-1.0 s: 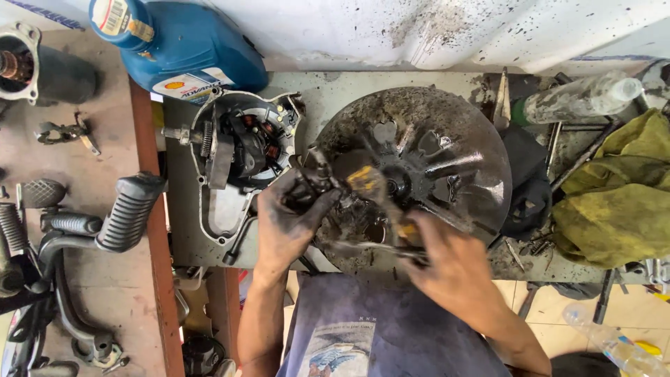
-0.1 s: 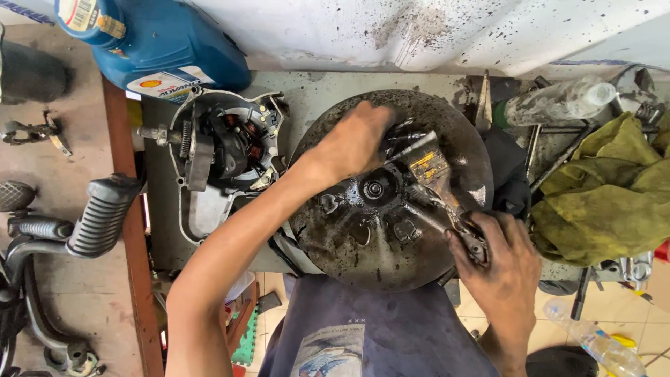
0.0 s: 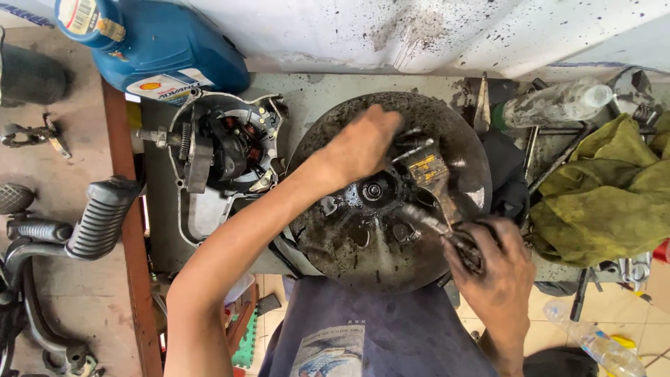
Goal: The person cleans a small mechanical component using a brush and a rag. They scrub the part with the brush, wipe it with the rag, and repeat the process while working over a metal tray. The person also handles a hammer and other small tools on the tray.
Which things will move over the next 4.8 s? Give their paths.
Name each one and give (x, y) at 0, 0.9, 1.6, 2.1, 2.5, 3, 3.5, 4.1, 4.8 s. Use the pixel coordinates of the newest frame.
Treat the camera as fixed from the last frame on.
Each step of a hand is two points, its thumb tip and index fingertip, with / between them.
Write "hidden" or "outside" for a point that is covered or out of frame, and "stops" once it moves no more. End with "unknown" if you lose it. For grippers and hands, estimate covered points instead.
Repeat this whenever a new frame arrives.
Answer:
short metal shaft with dark gear end: (450, 237) (486, 201) (443, 169) (444, 173) (446, 172) (447, 175) (438, 205) (451, 228) (511, 284)
thin oily metal rod: (401, 137) (382, 153) stops
left hand: (377, 149)/(388, 128) (260, 149)/(258, 133) (246, 196)/(233, 176) (326, 190)/(336, 176) (324, 180)/(340, 146) (329, 185)/(324, 167) (358, 223)/(359, 203) (380, 241)/(392, 218) (472, 279)/(501, 258)
right hand: (444, 240)/(466, 228) (477, 202)/(495, 197) (444, 173)/(459, 167) (443, 178)/(459, 168) (445, 177)/(461, 166) (447, 181)/(462, 173) (453, 211)/(462, 189) (450, 235)/(473, 211) (494, 274)/(510, 261)

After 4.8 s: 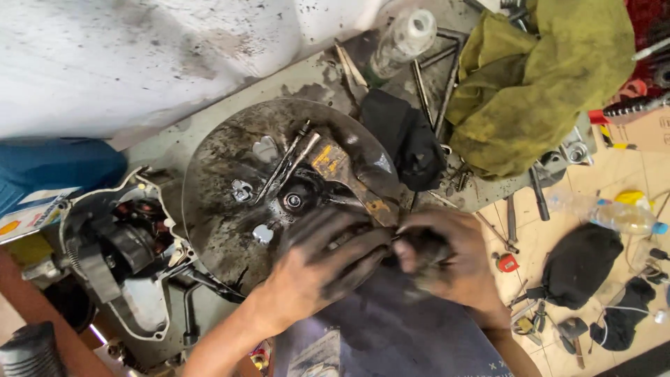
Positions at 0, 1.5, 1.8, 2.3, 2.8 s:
short metal shaft with dark gear end: (417, 246) (312, 183) (301, 175) (308, 165) (310, 166)
left hand: (373, 264)/(383, 235) (189, 283)/(176, 270) (155, 293)/(142, 285) (88, 305)/(4, 319) (87, 296)/(11, 328)
right hand: (398, 244)/(407, 224) (321, 189)/(322, 170) (314, 183)/(315, 166) (324, 177)/(325, 162) (321, 176)/(323, 162)

